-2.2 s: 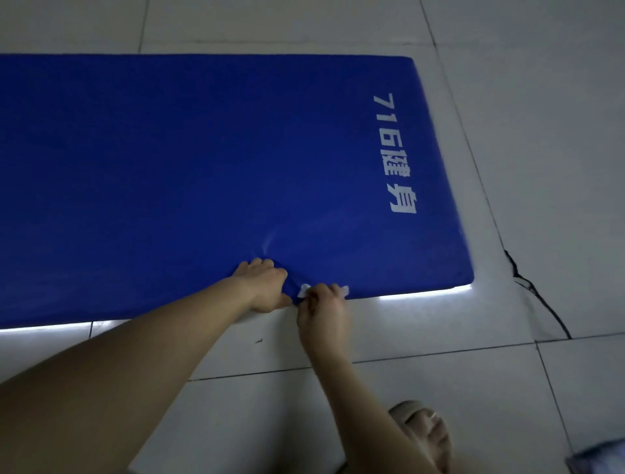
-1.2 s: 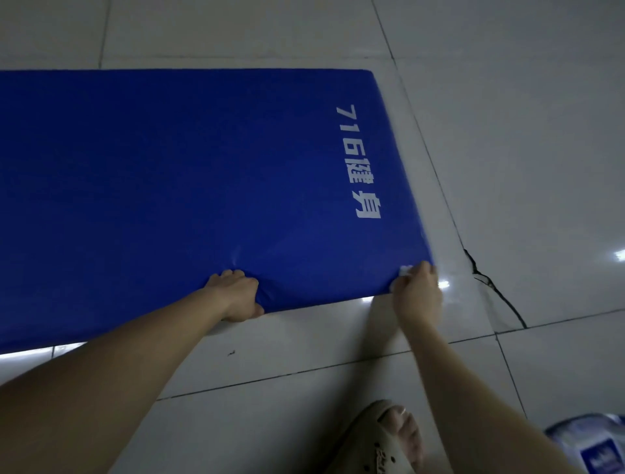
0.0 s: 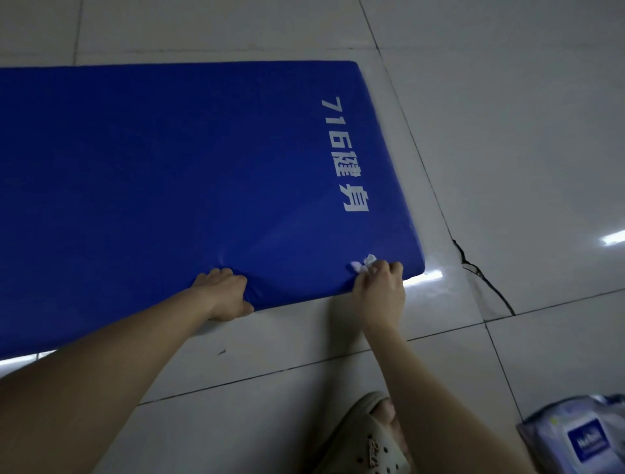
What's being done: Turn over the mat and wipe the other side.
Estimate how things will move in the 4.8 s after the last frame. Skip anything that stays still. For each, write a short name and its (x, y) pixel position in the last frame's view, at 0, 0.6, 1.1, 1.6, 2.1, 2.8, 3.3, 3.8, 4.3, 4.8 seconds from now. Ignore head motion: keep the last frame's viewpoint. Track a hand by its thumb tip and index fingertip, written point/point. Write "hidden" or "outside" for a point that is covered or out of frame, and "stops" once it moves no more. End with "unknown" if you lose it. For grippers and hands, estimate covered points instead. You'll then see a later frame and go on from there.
blue exercise mat: (193, 191) (193, 191) (193, 191) (193, 191) (193, 191) (193, 191) (193, 191) (193, 191) (193, 191) (66, 179)
crumpled white wet wipe: (365, 264) (371, 261) (366, 272) (411, 267) (402, 261) (377, 267) (403, 262) (299, 285) (333, 277) (357, 241)
left hand: (252, 303)/(239, 297) (254, 303)/(238, 298) (256, 312)/(252, 280) (256, 313)/(258, 272) (256, 313)/(259, 271) (256, 313)/(259, 269) (256, 314)/(259, 269) (255, 313)/(256, 271) (251, 323)/(254, 270) (227, 264)/(252, 224)
right hand: (367, 268)/(370, 273) (373, 269)/(378, 272) (359, 278)/(361, 280) (409, 271)/(407, 276) (406, 264)/(404, 270) (373, 274)/(374, 273) (403, 269)/(406, 272) (295, 293)/(295, 291) (332, 273)/(343, 277) (357, 247)/(348, 227)

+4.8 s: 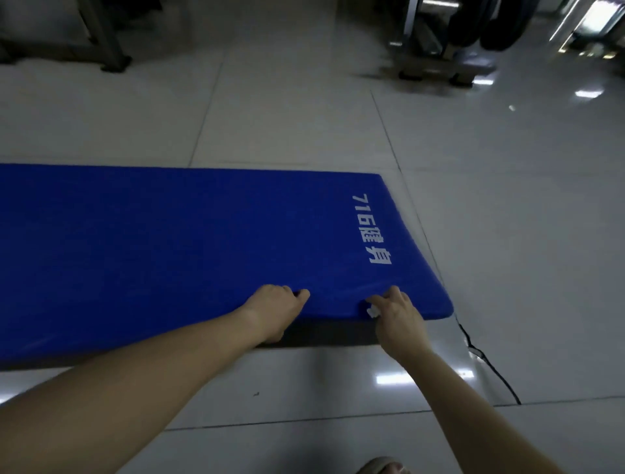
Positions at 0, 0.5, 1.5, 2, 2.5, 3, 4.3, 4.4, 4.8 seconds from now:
blue exercise mat: (200, 249) (34, 219) (172, 244) (207, 251) (203, 203) (161, 112) (168, 229) (163, 226) (117, 200)
crumpled white wet wipe: (373, 311) (392, 208) (520, 105) outside (536, 235) (485, 240) (446, 248) (456, 253) (404, 254)
left hand: (279, 316)/(299, 289) (221, 229)/(252, 210) (196, 63)/(236, 86) (339, 186)/(264, 146) (368, 26)/outside (334, 39)/outside (234, 302)/(230, 305) (236, 287)/(231, 283) (153, 238)/(132, 243)
right hand: (373, 316)/(367, 300) (380, 221)/(399, 224) (444, 162)/(495, 140) outside/(615, 203) (476, 224)/(485, 221) (434, 237)/(449, 221) (406, 266)/(423, 242) (419, 271)/(435, 241) (376, 267)/(375, 251)

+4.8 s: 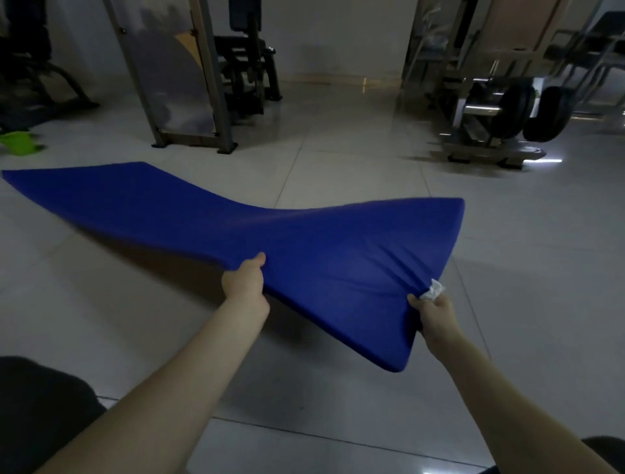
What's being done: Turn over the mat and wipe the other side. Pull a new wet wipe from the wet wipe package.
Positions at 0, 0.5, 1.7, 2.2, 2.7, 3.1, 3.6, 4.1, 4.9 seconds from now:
blue exercise mat: (234, 235) (182, 294) (218, 279) stops
crumpled white wet wipe: (433, 290) (395, 311) (402, 349) outside hidden hidden hidden hidden hidden
left hand: (265, 255)/(250, 258) (247, 343)/(239, 343) (328, 330)/(323, 346) outside unknown
right hand: (410, 298)/(409, 286) (390, 325)/(380, 314) (380, 367)/(387, 359) outside unknown

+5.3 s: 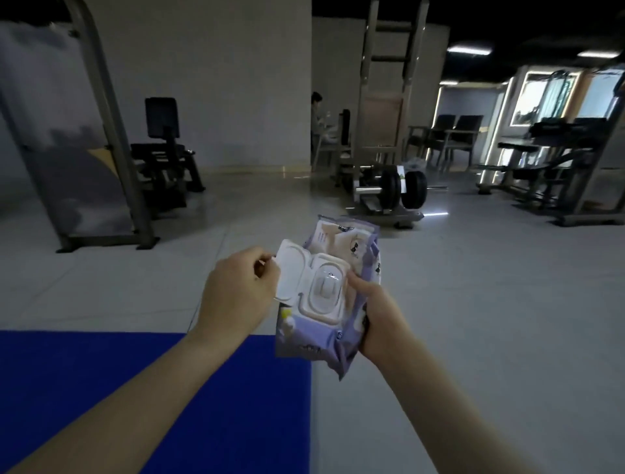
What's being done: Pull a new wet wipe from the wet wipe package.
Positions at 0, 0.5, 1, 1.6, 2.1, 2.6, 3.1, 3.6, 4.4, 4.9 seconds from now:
purple wet wipe package: (330, 293) (287, 326) (294, 330) (280, 333) (269, 336) (267, 334) (270, 330) (270, 341) (277, 356) (264, 351)
fresh white wet wipe: hidden hidden hidden hidden hidden hidden hidden hidden (225, 332) (229, 394)
left hand: (271, 261)/(272, 278) (287, 324)/(281, 318) (275, 348)/(273, 352) (272, 335)/(269, 336) (265, 324)/(264, 334) (270, 328)/(262, 334) (270, 326)/(262, 333) (270, 336)/(267, 348) (217, 300)/(214, 313) (271, 348)/(266, 349)
right hand: (342, 273)/(330, 270) (296, 309)/(292, 308) (306, 305)/(295, 315) (298, 314)/(284, 316) (287, 324)/(274, 318) (286, 321)/(272, 316) (293, 315)/(280, 310) (281, 326)/(279, 316) (292, 340)/(290, 336) (283, 336)/(278, 332)

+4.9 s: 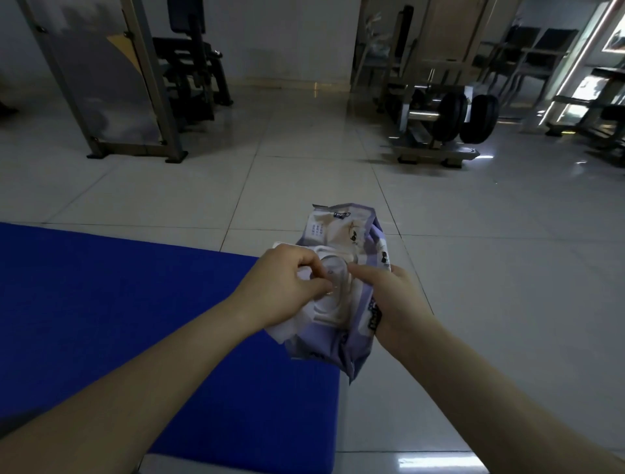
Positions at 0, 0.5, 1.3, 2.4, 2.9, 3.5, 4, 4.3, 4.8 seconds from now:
purple wet wipe package: (339, 288) (341, 289) (345, 274) outside outside outside stops
fresh white wet wipe: (285, 327) (294, 321) (273, 311) (529, 300) (618, 422) outside (465, 278) (351, 278) (324, 319)
left hand: (333, 284)/(328, 284) (335, 267)/(314, 271) (333, 271)/(328, 270) (611, 286)/(586, 288) outside outside (467, 279)/(463, 270) (338, 262)/(351, 255) (312, 305)/(297, 294)
right hand: (347, 272)/(341, 267) (339, 281)/(343, 266) (356, 252)/(344, 251) outside outside outside (520, 268)/(507, 262) (396, 279)/(371, 273) (353, 299)/(331, 290)

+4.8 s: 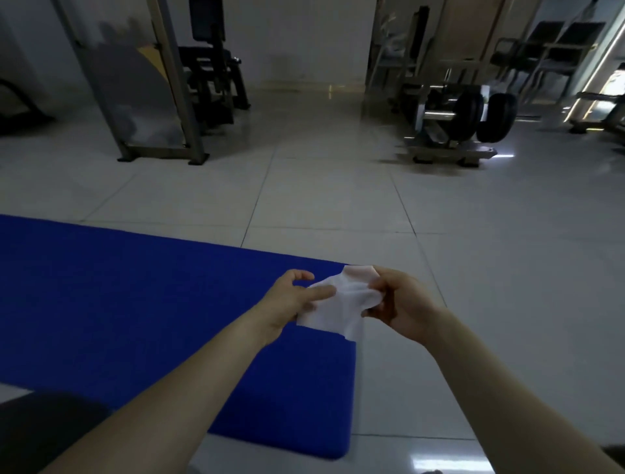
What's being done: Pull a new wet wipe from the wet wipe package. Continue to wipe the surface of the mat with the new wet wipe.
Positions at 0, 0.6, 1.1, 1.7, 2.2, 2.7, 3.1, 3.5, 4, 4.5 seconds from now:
fresh white wet wipe: (342, 301) (312, 324) (330, 379) (364, 411) (419, 415) (405, 426) (357, 416) (379, 408) (348, 393) (406, 395)
left hand: (331, 288)/(317, 279) (292, 309)/(308, 299) (281, 363)/(282, 366) (265, 414)/(255, 423) (338, 430)/(333, 446) (301, 415)/(284, 395) (301, 415)/(283, 388) stops
right hand: (369, 283)/(348, 275) (337, 320)/(333, 332) (339, 374)/(336, 377) (371, 402)/(370, 391) (419, 405)/(416, 406) (404, 419)/(407, 419) (360, 406)/(362, 419) (382, 401)/(385, 409) (351, 387)/(355, 395) (410, 388)/(413, 399)

